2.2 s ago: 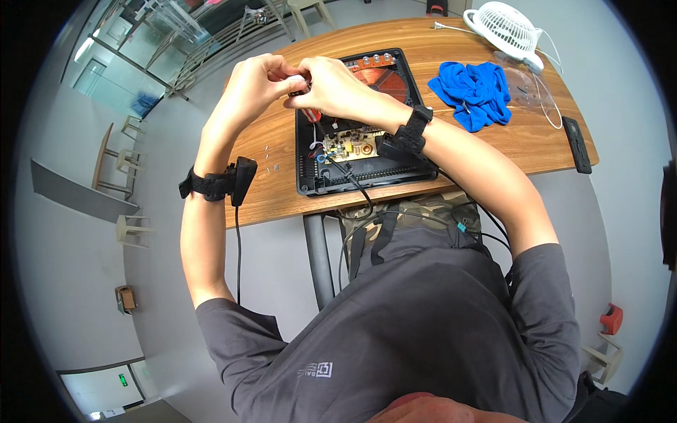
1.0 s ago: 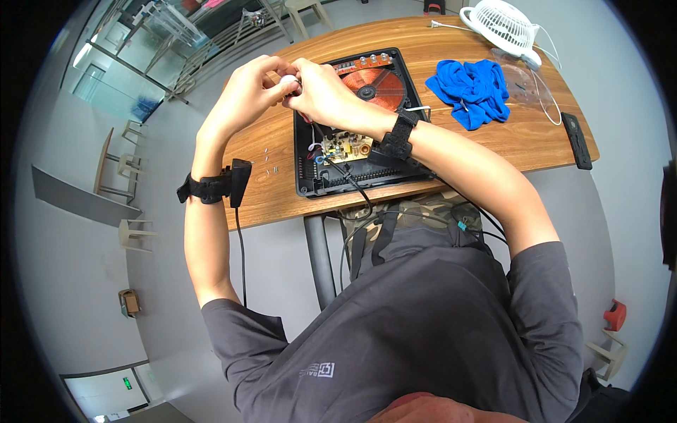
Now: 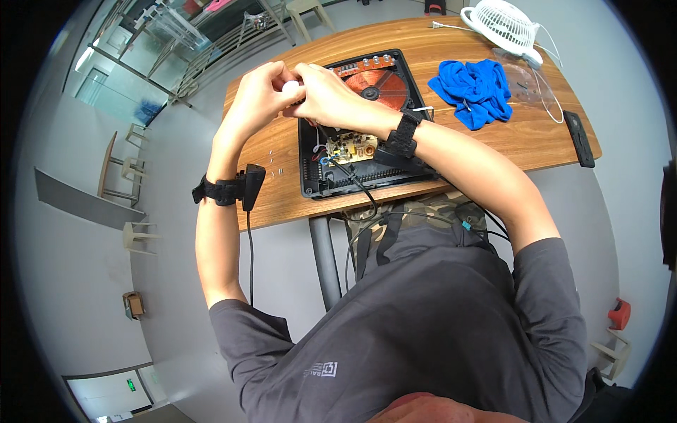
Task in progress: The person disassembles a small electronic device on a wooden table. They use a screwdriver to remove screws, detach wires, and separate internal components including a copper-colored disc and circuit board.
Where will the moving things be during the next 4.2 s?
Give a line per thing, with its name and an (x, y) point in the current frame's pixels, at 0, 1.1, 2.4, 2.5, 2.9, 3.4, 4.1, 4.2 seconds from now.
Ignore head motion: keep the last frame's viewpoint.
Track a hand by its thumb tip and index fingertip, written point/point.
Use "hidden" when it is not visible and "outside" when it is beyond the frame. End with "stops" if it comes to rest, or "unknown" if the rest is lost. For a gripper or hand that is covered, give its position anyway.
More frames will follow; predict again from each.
red and white screwdriver: (306, 113) (305, 113) (305, 114) (305, 114) (303, 106) (292, 94) (302, 100) (302, 101)
small silver screw: hidden hidden hidden hidden hidden (305, 132) (281, 149) (281, 149)
left hand: (301, 86)/(290, 84) (290, 89)/(290, 79) (297, 89)/(277, 90) (298, 89)/(275, 92) (269, 76)/(264, 85) (303, 137)/(299, 132) (279, 145)/(276, 145) (279, 146)/(276, 146)
right hand: (288, 113)/(295, 85) (288, 108)/(292, 86) (293, 123)/(303, 102) (293, 122)/(303, 102) (291, 109)/(300, 91) (279, 94)/(290, 80) (288, 92)/(300, 83) (289, 96)/(302, 85)

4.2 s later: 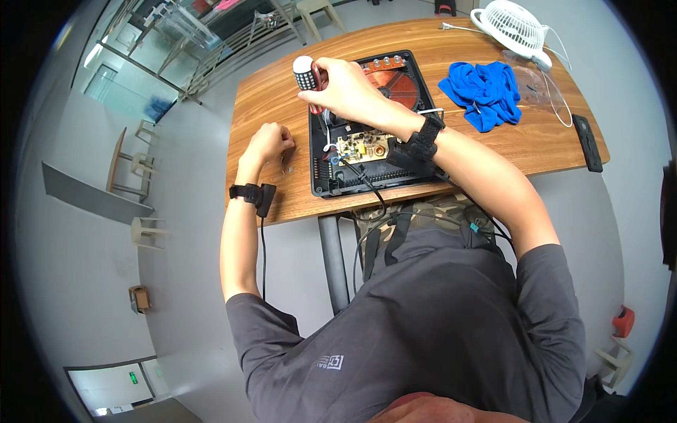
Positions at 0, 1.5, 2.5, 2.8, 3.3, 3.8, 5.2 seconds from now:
red and white screwdriver: (313, 99) (321, 135) stops
left hand: (290, 144)/(287, 143) (313, 111)/(317, 93) (321, 119)/(289, 114) (308, 115)/(304, 104) (311, 108)/(307, 99) (313, 112)/(301, 104) (311, 109)/(309, 102)
right hand: (301, 94)/(313, 84) (313, 136)/(320, 118) (306, 138)/(314, 115) (306, 141)/(314, 125) (305, 135)/(314, 104) (303, 134)/(312, 99) (306, 134)/(308, 95)

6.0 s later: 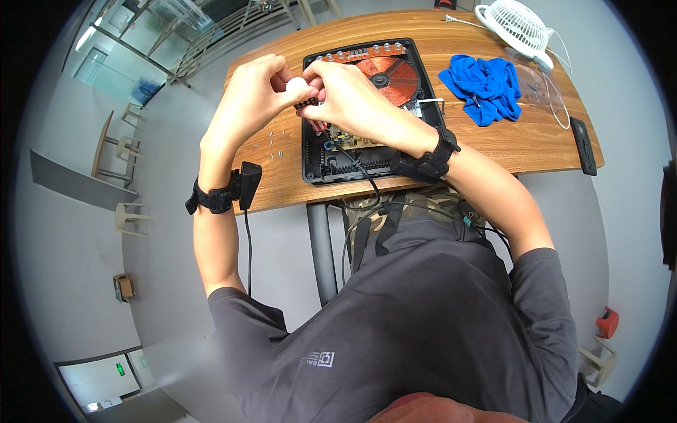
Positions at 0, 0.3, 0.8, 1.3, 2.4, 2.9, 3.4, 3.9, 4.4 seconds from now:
red and white screwdriver: (313, 117) (314, 119) (318, 116) (314, 116) (317, 114) (319, 79) (307, 74) (337, 61) (451, 93)
small silver screw: hidden hidden hidden hidden hidden hidden (310, 127) (263, 140) (257, 162)
left hand: (306, 89)/(287, 85) (307, 92)/(297, 84) (308, 97)/(302, 82) (306, 95)/(296, 82) (309, 96)/(309, 74) (288, 76)/(295, 61) (309, 132)/(301, 127) (263, 141)/(259, 140) (258, 170)/(252, 168)
right hand: (303, 109)/(307, 83) (301, 118)/(308, 96) (302, 115)/(311, 95) (309, 115)/(312, 95) (313, 118)/(318, 98) (311, 82)/(321, 65) (297, 76)/(310, 58) (324, 62)/(339, 50) (440, 86)/(455, 86)

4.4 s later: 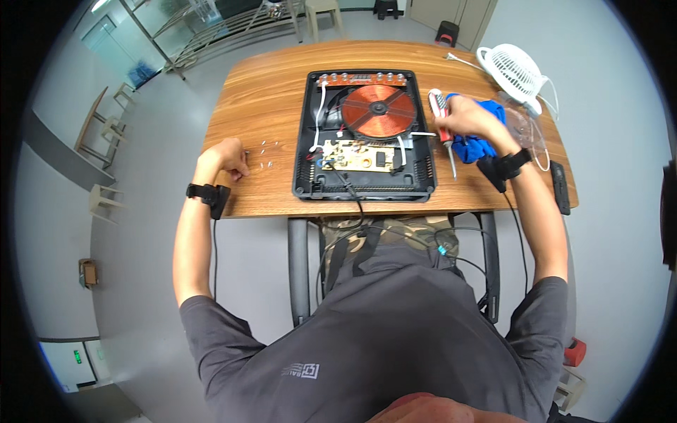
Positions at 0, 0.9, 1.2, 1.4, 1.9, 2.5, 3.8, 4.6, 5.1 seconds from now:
red and white screwdriver: (443, 129) (443, 147) (442, 145) (443, 147) (443, 141) stops
white ribbon cable: (318, 116) (318, 116) (318, 116) (318, 116) (318, 116) (336, 104) (330, 105) (327, 105) (322, 114)
left hand: (245, 175)/(239, 172) (248, 175)/(239, 172) (249, 169)/(234, 164) (271, 141)/(259, 141) (323, 149)/(310, 145) (321, 150)/(310, 145) (322, 148)/(313, 146) (324, 149)/(312, 148) (303, 123)/(290, 129)
right hand: (435, 121)/(448, 122) (434, 141)/(449, 140) (433, 139)/(450, 140) (433, 139)/(448, 141) (392, 174)/(409, 163) (391, 179)/(387, 154) (390, 178)/(383, 153) stops

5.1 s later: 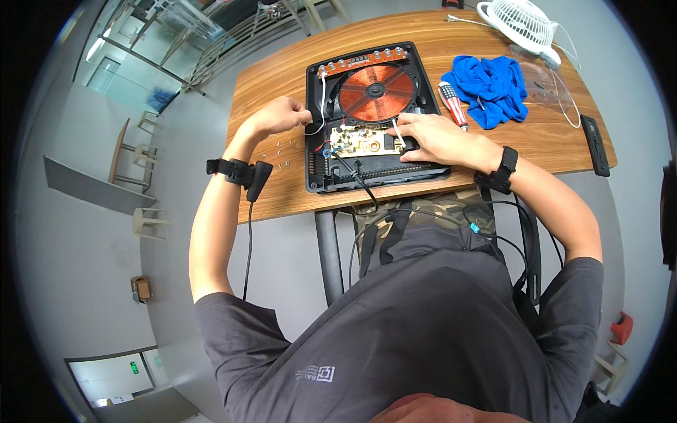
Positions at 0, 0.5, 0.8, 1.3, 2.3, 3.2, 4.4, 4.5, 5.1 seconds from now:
left hand: (309, 119)/(298, 127) (325, 134)/(319, 132) (328, 137)/(325, 138) (333, 143)/(323, 144) (337, 142)/(324, 145) stops

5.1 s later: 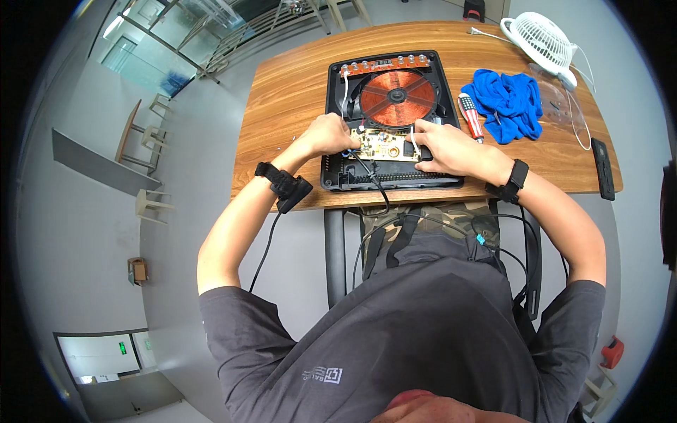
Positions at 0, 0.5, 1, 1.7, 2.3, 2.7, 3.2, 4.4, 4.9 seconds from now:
left hand: (356, 145)/(342, 146) (350, 134)/(339, 141) (344, 149)/(352, 139) (354, 157)/(369, 133) (362, 166)/(376, 134) (362, 165)/(374, 134) (358, 161)/(373, 130) (363, 162)/(372, 127) (358, 165)/(370, 128)
right hand: (421, 166)/(411, 139) (419, 165)/(414, 141) (425, 165)/(420, 142) (437, 142)/(431, 124) (409, 136)/(384, 81) (400, 143)/(375, 85) (399, 135)/(376, 79) (412, 82)/(431, 81) (420, 68)/(421, 74)

